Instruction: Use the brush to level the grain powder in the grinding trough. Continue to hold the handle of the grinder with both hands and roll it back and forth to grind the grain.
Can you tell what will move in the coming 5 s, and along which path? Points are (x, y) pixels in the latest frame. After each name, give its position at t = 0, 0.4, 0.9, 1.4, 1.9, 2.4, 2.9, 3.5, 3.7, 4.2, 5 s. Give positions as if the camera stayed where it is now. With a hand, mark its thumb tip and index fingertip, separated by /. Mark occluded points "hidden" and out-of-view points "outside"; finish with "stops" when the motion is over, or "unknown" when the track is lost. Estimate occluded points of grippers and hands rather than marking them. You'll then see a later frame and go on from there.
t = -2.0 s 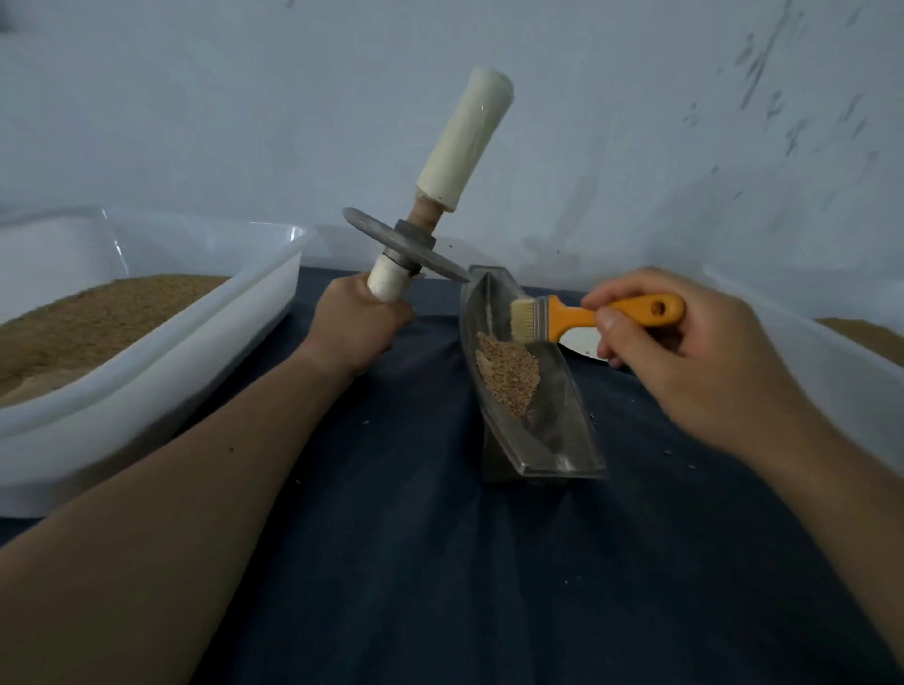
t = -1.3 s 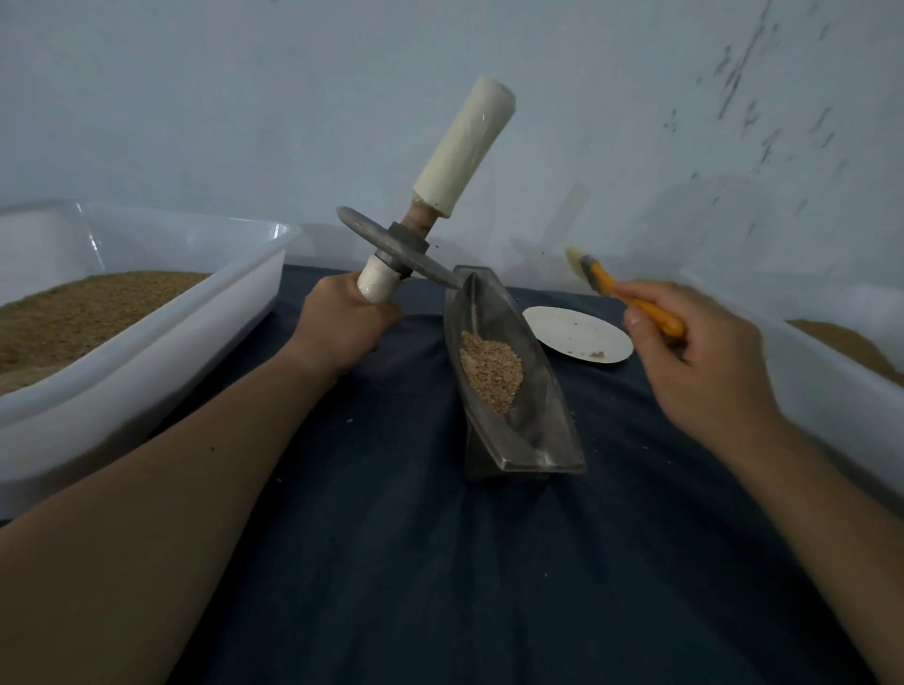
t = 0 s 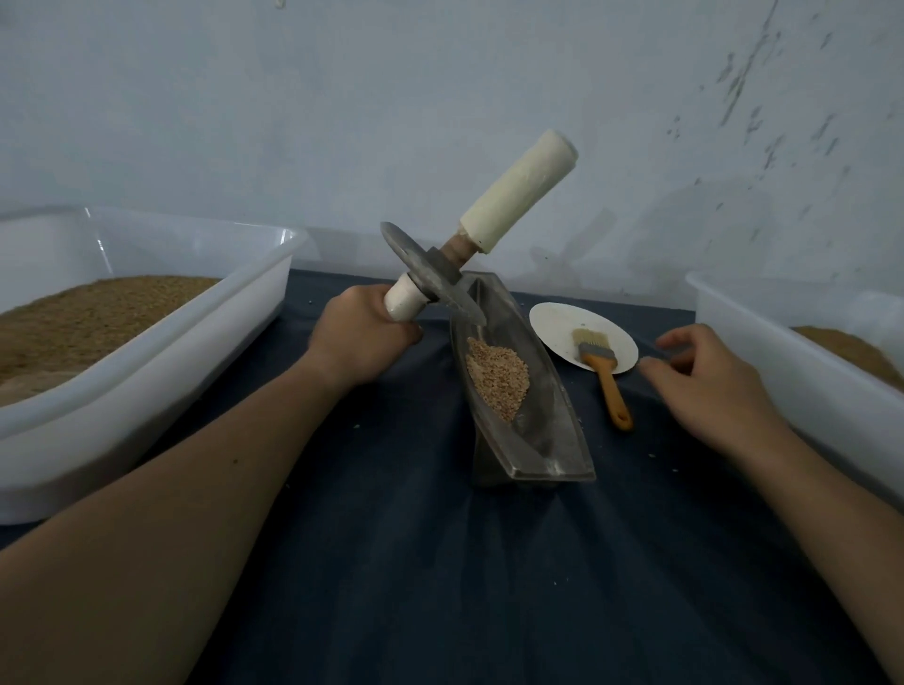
metal grinding wheel with white handles: (434, 273) (480, 307) (507, 328) (503, 337) (488, 310) (519, 346) (517, 352) (513, 349) (501, 333) (527, 350) (506, 318)
left hand: (419, 329)/(410, 319) (433, 336)/(425, 336) (435, 323)/(433, 312) (427, 364)/(424, 341) (421, 318)/(416, 310) (420, 353)/(411, 337) (418, 360)/(410, 348) (418, 366)/(412, 353) (428, 345)/(416, 336) (427, 359)/(415, 344) (434, 319)/(423, 307)
right hand: (643, 357)/(657, 340) (602, 327)/(561, 218) (556, 358)/(565, 348) (561, 357)/(572, 351) (539, 328)/(546, 320) (585, 394)/(577, 383) (591, 402)/(571, 378) (585, 394)/(577, 376) (558, 361)/(560, 350) (584, 404)/(578, 380) (550, 338)/(563, 329)

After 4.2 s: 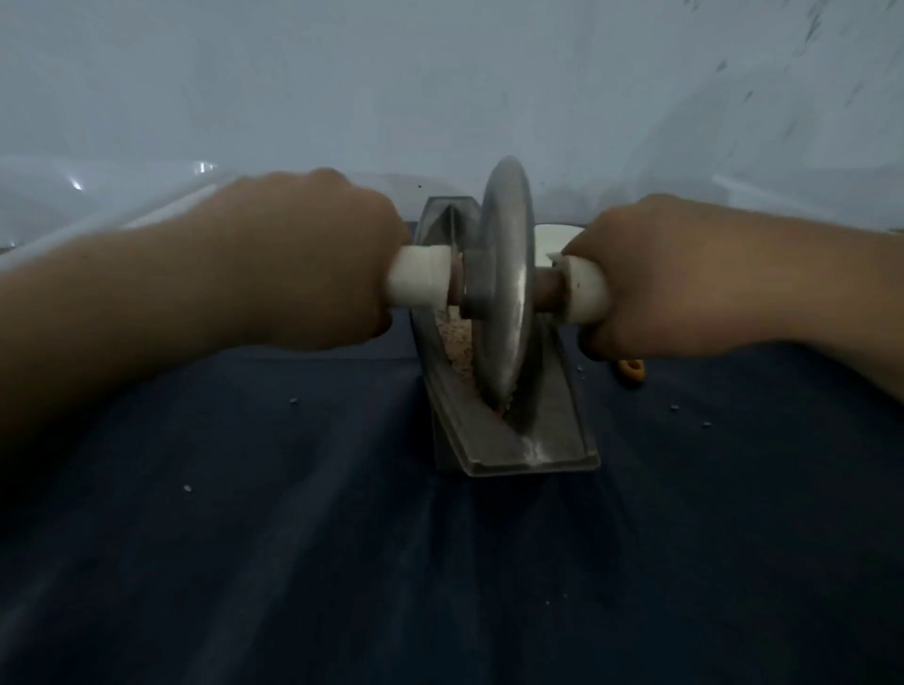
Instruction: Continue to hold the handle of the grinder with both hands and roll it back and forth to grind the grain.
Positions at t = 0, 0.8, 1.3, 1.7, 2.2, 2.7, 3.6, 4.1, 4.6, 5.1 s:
metal grinding wheel with white handles: (504, 284) (482, 249) (478, 266) (498, 279) (488, 255) (468, 241) (496, 287) (499, 291) (480, 261) (478, 237)
left hand: (376, 308)/(357, 289) (391, 258)/(377, 244) (380, 286)/(371, 268) (378, 298)/(371, 276) (391, 263)/(393, 246) (391, 274)/(395, 255) (376, 319)/(360, 304) (384, 311)/(370, 302) (392, 280)/(389, 269) (395, 243)/(400, 234)
right hand: (582, 349)/(574, 318) (540, 270)/(555, 256) (572, 278)/(584, 270) (617, 337)/(598, 310) (567, 294)/(597, 288) (538, 278)/(552, 267) (592, 336)/(578, 307) (617, 349)/(580, 305) (555, 294)/(564, 282) (536, 275)/(547, 265)

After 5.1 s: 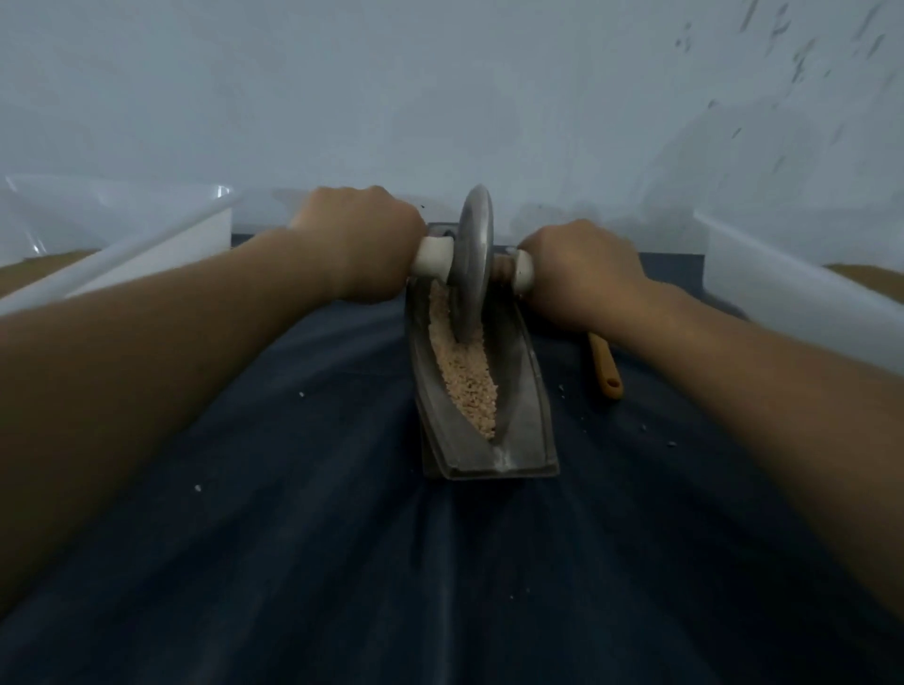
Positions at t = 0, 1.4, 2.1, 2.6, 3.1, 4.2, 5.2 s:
metal grinding wheel with white handles: (472, 263) (490, 319) (483, 319) (493, 327) (473, 306) (475, 281) (460, 252)
left hand: (395, 266)/(400, 258) (362, 333)/(362, 322) (366, 327)/(363, 318) (361, 326)/(363, 314) (380, 310)/(385, 301) (383, 292)/(386, 276) (392, 272)/(391, 256)
right hand: (525, 299)/(535, 291) (587, 359)/(579, 326) (571, 355)/(568, 322) (584, 342)/(589, 321) (547, 324)/(555, 314) (536, 311)/(545, 307) (522, 273)/(523, 263)

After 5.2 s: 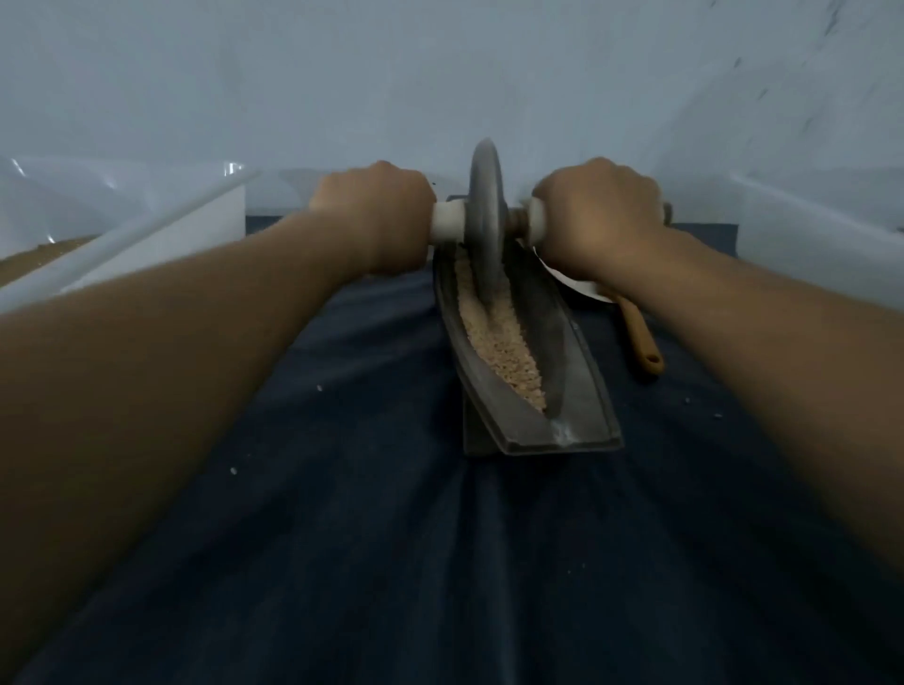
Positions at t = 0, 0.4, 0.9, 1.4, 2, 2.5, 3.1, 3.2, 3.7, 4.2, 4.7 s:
metal grinding wheel with white handles: (486, 222) (539, 280) (516, 277) (489, 261) (508, 255) (490, 222) (493, 224) (495, 247) (492, 221) (487, 226) (502, 247)
left hand: (414, 245)/(412, 228) (400, 278)/(402, 265) (391, 296)/(387, 279) (388, 285)/(390, 276) (394, 261)/(401, 251) (408, 227)/(414, 218) (412, 224)/(410, 219) (409, 242)/(411, 238) (414, 231)/(417, 217) (412, 242)/(408, 234) (413, 250)/(417, 240)
right hand: (551, 242)/(552, 231) (593, 313)/(601, 296) (599, 298)/(635, 291) (578, 274)/(594, 268) (579, 280)/(590, 266) (551, 241)/(547, 238) (552, 237)/(547, 226) (562, 253)/(561, 242) (556, 236)/(552, 225) (554, 246)/(548, 238) (565, 266)/(572, 258)

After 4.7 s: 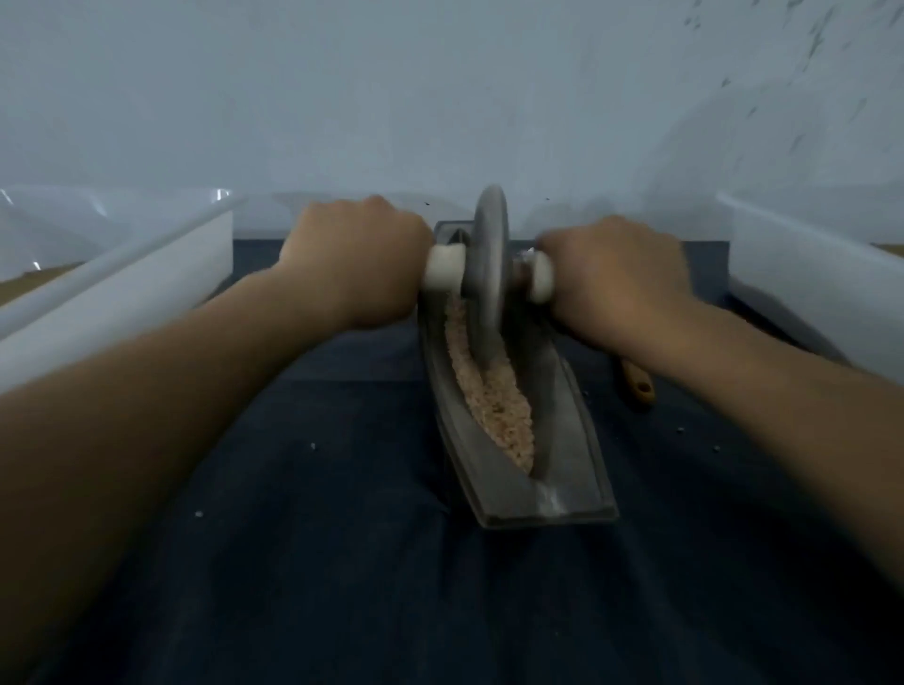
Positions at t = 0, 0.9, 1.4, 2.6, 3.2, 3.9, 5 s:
metal grinding wheel with white handles: (489, 273) (486, 296) (473, 257) (477, 290) (487, 297) (501, 322) (474, 290)
left hand: (399, 277)/(403, 266) (397, 289)/(401, 285) (401, 278)/(405, 265) (391, 299)/(391, 293) (388, 293)/(390, 289) (367, 341)/(366, 323) (376, 307)/(373, 304)
right hand: (552, 290)/(559, 283) (566, 304)/(566, 295) (540, 260)/(534, 253) (568, 289)/(564, 282) (573, 306)/(581, 292) (621, 331)/(634, 308) (577, 302)/(571, 292)

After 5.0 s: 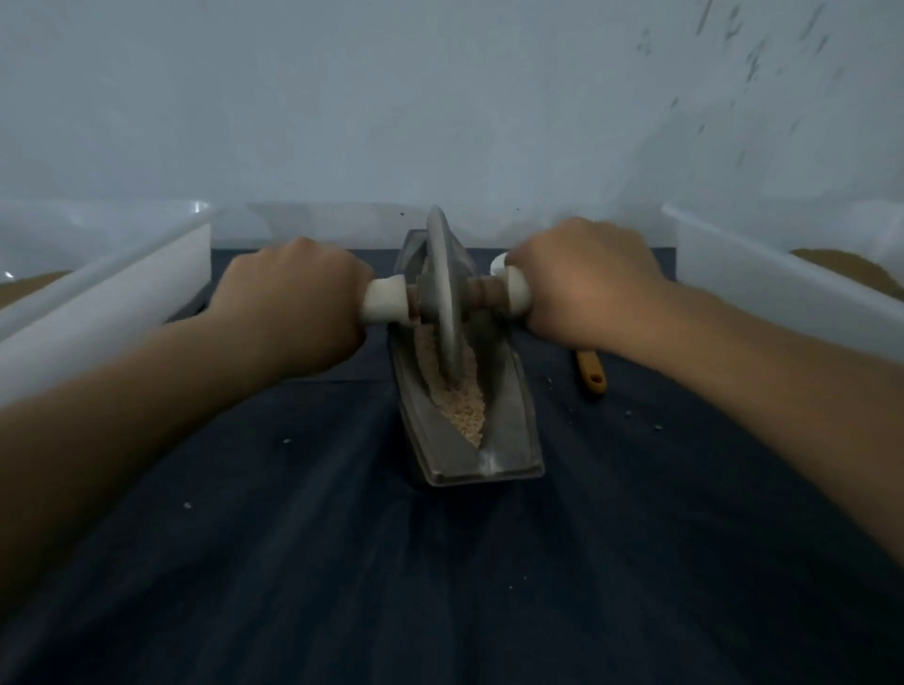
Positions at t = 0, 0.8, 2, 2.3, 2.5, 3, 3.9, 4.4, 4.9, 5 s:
metal grinding wheel with white handles: (444, 295) (458, 311) (453, 293) (451, 285) (479, 322) (463, 312) (446, 263) (440, 277) (454, 313) (438, 272)
left hand: (352, 312)/(350, 309) (352, 320)/(353, 314) (372, 300)/(363, 291) (378, 295)/(369, 280) (349, 324)/(342, 316) (349, 321)/(340, 317) (376, 273)/(368, 262) (363, 288)/(357, 282) (342, 331)/(339, 323) (362, 283)/(359, 276)
right hand: (537, 304)/(531, 296) (547, 319)/(553, 316) (530, 298)/(535, 297) (522, 297)/(523, 290) (570, 355)/(579, 333) (544, 327)/(561, 322) (503, 279)/(509, 272) (517, 288)/(518, 278) (552, 332)/(563, 319) (513, 282)/(515, 276)

